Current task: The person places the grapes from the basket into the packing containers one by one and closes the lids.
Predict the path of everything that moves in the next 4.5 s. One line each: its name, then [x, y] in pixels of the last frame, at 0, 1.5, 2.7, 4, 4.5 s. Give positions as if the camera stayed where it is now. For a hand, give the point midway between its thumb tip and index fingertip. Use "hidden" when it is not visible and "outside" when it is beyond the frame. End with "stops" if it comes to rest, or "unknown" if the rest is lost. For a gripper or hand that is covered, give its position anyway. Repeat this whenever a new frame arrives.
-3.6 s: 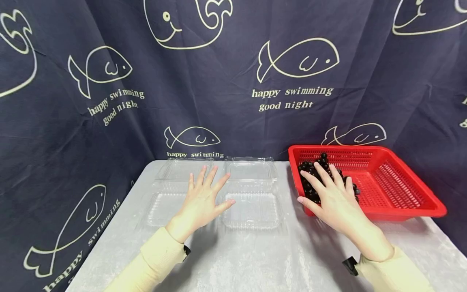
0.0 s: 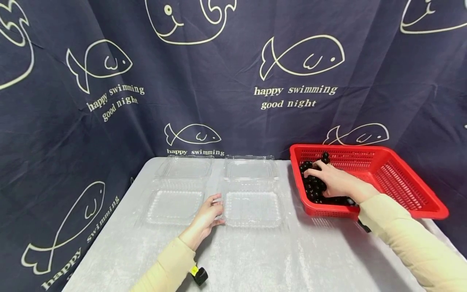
bunch of glossy black grapes: [317, 181] [317, 180] [319, 175] [320, 171] [319, 166]
right hand: [320, 185] [320, 185] [329, 174] [331, 162] [330, 155]

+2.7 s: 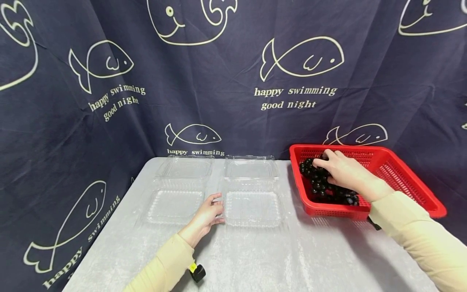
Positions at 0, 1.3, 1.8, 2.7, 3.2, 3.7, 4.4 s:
bunch of glossy black grapes: [318, 175] [320, 170] [318, 165] [308, 157] [299, 155] [288, 156] [278, 163]
right hand: [328, 174] [331, 162] [330, 155] [318, 147] [309, 147] [299, 147] [287, 156]

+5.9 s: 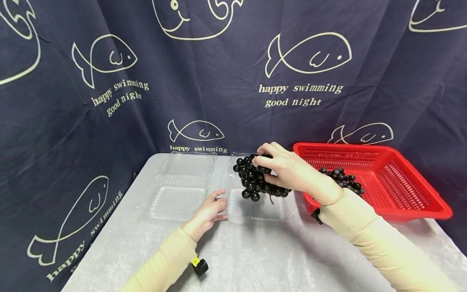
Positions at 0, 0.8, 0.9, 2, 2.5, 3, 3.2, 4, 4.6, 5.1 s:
bunch of glossy black grapes: [260, 178] [250, 187] [250, 188] [254, 191] [255, 194] stops
right hand: [264, 170] [256, 180] [256, 181] [270, 187] [277, 191] [279, 193] [280, 194] [280, 198] [283, 198] [283, 196]

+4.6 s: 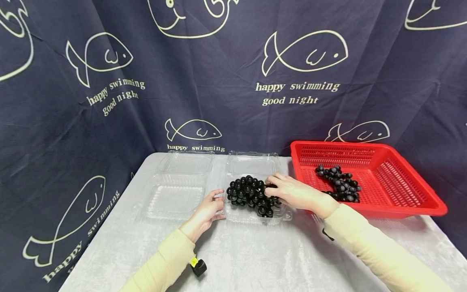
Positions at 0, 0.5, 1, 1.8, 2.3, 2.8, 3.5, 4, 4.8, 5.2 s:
right hand: [280, 197] [280, 194] [283, 192] [294, 189] [299, 194] [302, 204] [301, 216] [299, 214] [293, 209] [293, 210]

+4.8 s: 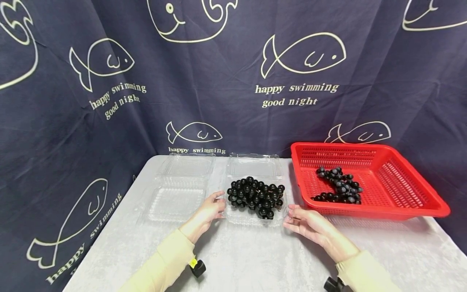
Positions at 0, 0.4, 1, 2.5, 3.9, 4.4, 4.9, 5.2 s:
left hand: [229, 201] [228, 200] [225, 194] [229, 169] [228, 153] [228, 157] [228, 161] [232, 165]

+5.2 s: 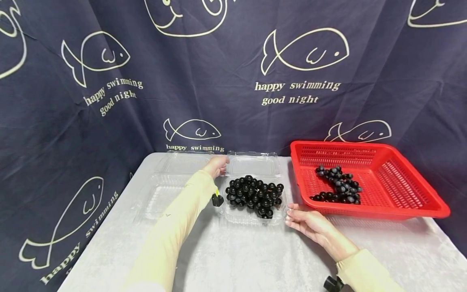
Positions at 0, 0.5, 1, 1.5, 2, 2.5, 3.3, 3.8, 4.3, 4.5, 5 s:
clear plastic clamshell container: [253, 191] [254, 190] [254, 188] [254, 185] stops
left hand: [231, 163] [229, 164] [227, 165] [227, 163] [230, 158] [229, 151] [228, 137] stops

